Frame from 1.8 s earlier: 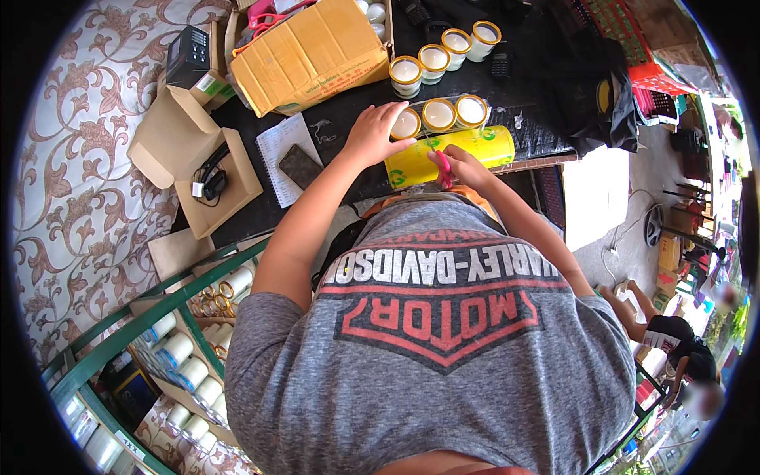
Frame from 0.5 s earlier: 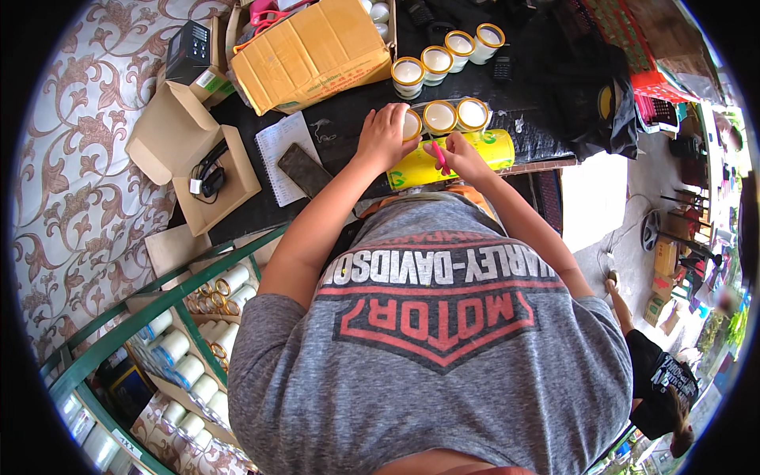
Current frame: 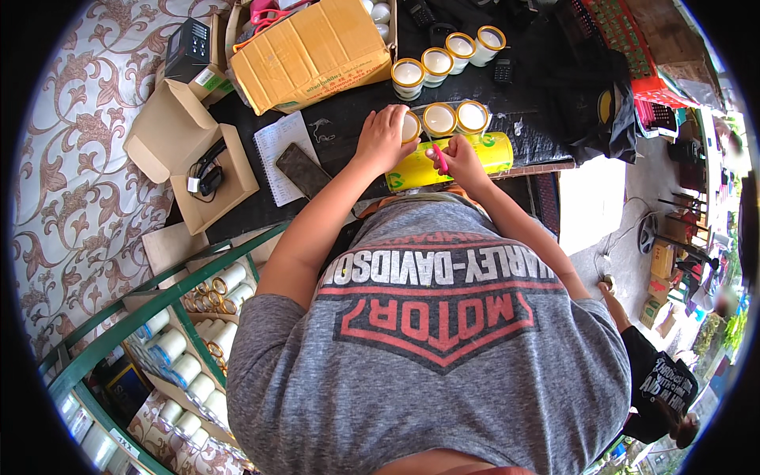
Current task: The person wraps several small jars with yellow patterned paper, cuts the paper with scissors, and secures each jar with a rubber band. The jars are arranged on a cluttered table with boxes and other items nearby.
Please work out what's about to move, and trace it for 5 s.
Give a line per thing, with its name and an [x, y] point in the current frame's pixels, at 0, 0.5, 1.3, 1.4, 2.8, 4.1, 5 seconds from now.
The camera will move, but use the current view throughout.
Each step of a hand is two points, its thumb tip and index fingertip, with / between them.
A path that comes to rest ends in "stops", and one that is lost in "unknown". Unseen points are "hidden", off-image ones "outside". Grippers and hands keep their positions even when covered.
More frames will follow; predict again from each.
pink-handled scissors: [438, 156] [432, 142] [428, 128] [428, 128] [442, 151] [466, 160] [467, 146]
left hand: [415, 140]/[404, 107] [412, 142]/[403, 109] [413, 146]/[404, 114] [413, 146]/[403, 114] [408, 138]/[387, 108] [447, 138]/[444, 101] [447, 137]/[443, 106]
right hand: [426, 147]/[448, 151] [418, 133]/[440, 142] [411, 114]/[434, 129] [412, 114]/[435, 130] [426, 143]/[451, 145] [454, 150]/[471, 154] [456, 129]/[470, 140]

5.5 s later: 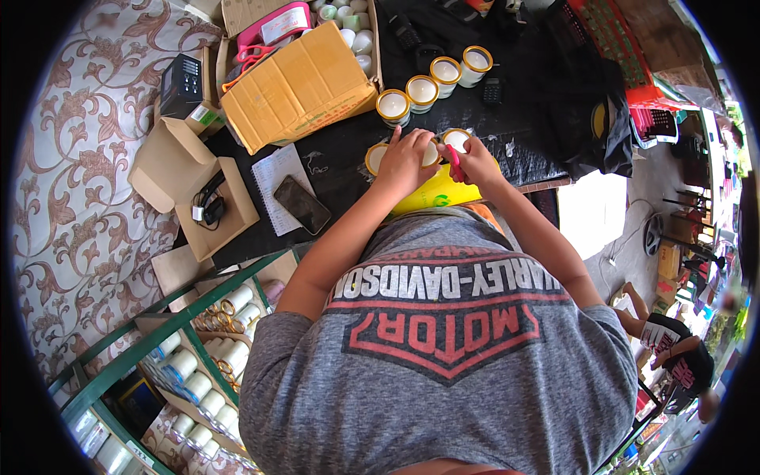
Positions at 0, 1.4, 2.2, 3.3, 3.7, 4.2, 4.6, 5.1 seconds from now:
pink-handled scissors: [454, 162] [507, 148] stops
gold-rimmed candle jar: [457, 141] [463, 141] [478, 137] [489, 133] stops
white spiral notebook: [280, 184] [280, 184] [280, 184] [213, 222] [312, 361] [404, 416] [404, 415] hidden
black smartphone: [302, 204] [302, 204] [302, 204] [315, 185] stops
left hand: [435, 167]/[431, 136] [435, 165]/[429, 125] [272, 204]/[263, 207] [227, 243]/[224, 246] [322, 367]/[323, 361] [386, 411]/[386, 398] [416, 432]/[419, 426] [370, 367]/[365, 364]
right hand: [436, 146]/[459, 153] [462, 156]/[467, 122] [467, 139]/[472, 112] [316, 227]/[306, 221] [350, 246]/[341, 242] [381, 256]/[374, 253] [395, 255]/[389, 253] [402, 247]/[396, 244]

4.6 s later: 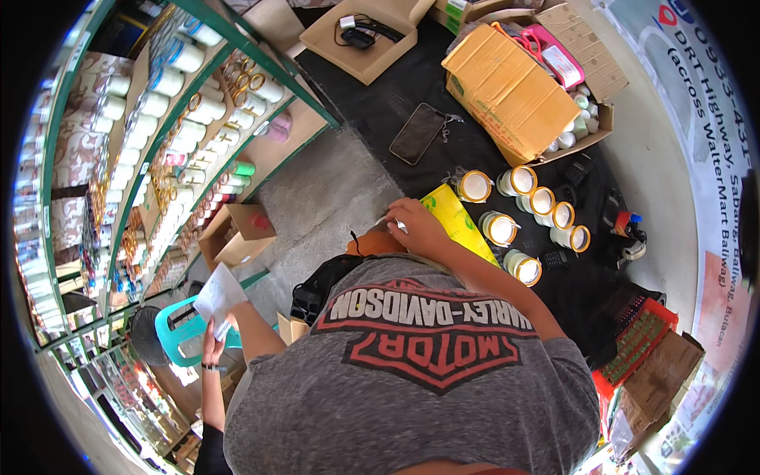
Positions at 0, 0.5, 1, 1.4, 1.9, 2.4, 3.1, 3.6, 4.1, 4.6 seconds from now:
left hand: [208, 320]/[215, 320] [251, 245]/[250, 239] [477, 230]/[489, 219] [499, 217]/[493, 219] [508, 209]/[504, 218] [491, 211]/[488, 217] [511, 199]/[515, 204] [521, 234]/[534, 224] [515, 267]/[517, 264] [520, 257]/[513, 252]
right hand: [392, 228]/[391, 221] [402, 232]/[402, 225] [488, 245]/[507, 238] [488, 241]/[506, 242] [507, 246]/[499, 237] [507, 238]/[519, 233] [503, 239]/[511, 239] [523, 267]/[542, 275] [542, 263]/[527, 260] [534, 270]/[530, 270]

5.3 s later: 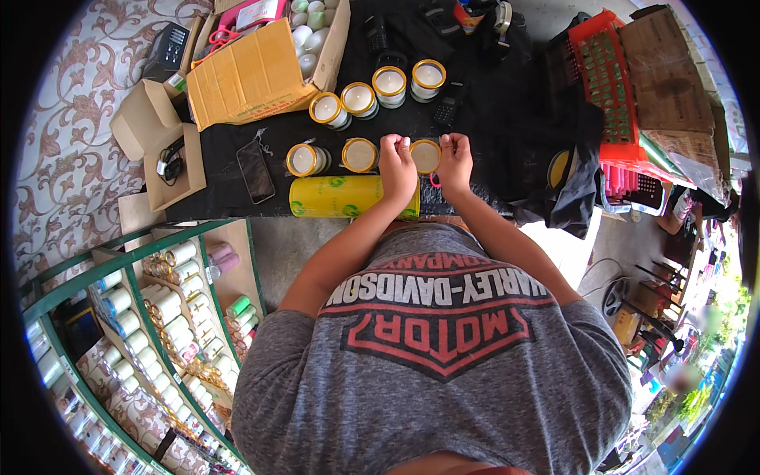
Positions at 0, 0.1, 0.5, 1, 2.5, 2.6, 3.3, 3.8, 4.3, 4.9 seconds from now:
left hand: [407, 138]/[401, 140] [405, 137]/[399, 139] [407, 143]/[400, 143] [416, 146]/[409, 142] [401, 141]/[397, 138] [402, 143]/[398, 140] [407, 142]/[405, 144] [395, 146]/[406, 151] [394, 148]/[399, 142] [400, 154]/[410, 140]

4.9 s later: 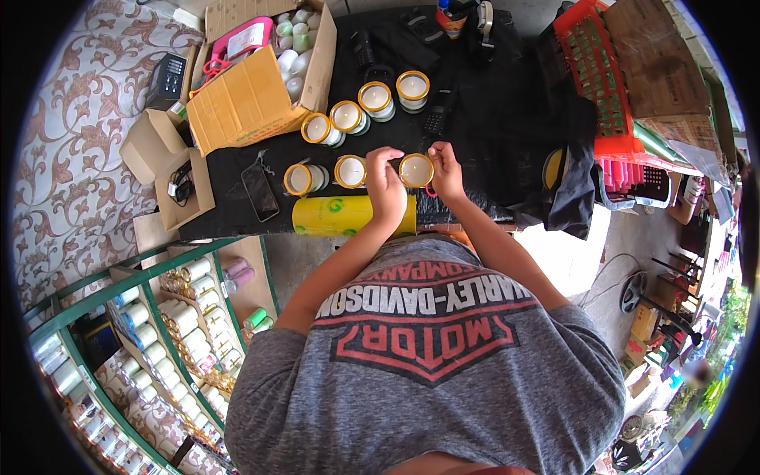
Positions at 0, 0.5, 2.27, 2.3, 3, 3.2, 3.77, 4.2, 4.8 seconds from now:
clear plastic film scrap: hidden [443, 163] [434, 167] [435, 166] [428, 157] [430, 157] [431, 177] [489, 170] [488, 189]
left hand: [391, 168]/[399, 153] [427, 171]/[411, 136] [408, 147]/[420, 156] [404, 145]/[421, 155] [395, 151]/[402, 164] [394, 155]/[401, 164] [421, 164]/[427, 174] [395, 192]/[398, 186] [323, 192]/[315, 179]
right hand: [429, 150]/[431, 150] [454, 152]/[457, 154] [447, 150]/[449, 150] [447, 151]/[449, 151] [438, 157]/[441, 155] [442, 160]/[445, 158] [437, 175]/[431, 176] [502, 168]/[500, 160] [424, 156]/[422, 150]

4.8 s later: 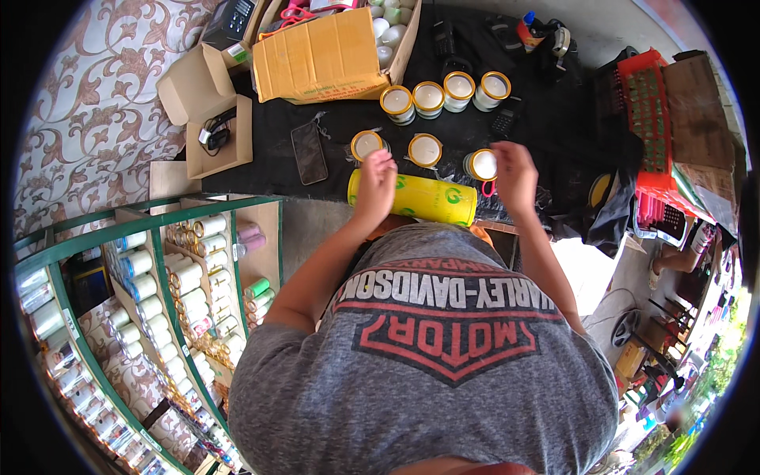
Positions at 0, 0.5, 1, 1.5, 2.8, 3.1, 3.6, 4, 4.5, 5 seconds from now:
gold-rimmed candle jar: [424, 150] [434, 155] [437, 157] stops
gold-rimmed candle jar: [482, 164] [482, 164] [481, 150] [485, 124] stops
left hand: [387, 165]/[381, 151] [416, 140]/[412, 135] [441, 179]/[430, 126] [424, 158]/[421, 148] [435, 140]/[431, 136] [430, 143]/[425, 141] [421, 139]/[417, 136] [420, 136]/[422, 141] [429, 145]/[427, 146] [343, 149]/[345, 145]
right hand: [496, 152]/[495, 147] [449, 159]/[457, 153] [476, 163]/[484, 133] [473, 138]/[483, 123] [460, 142]/[463, 144] [461, 147]/[465, 146] [459, 144]/[462, 141] [453, 141]/[453, 143] [465, 144]/[467, 146] [538, 169]/[538, 159]

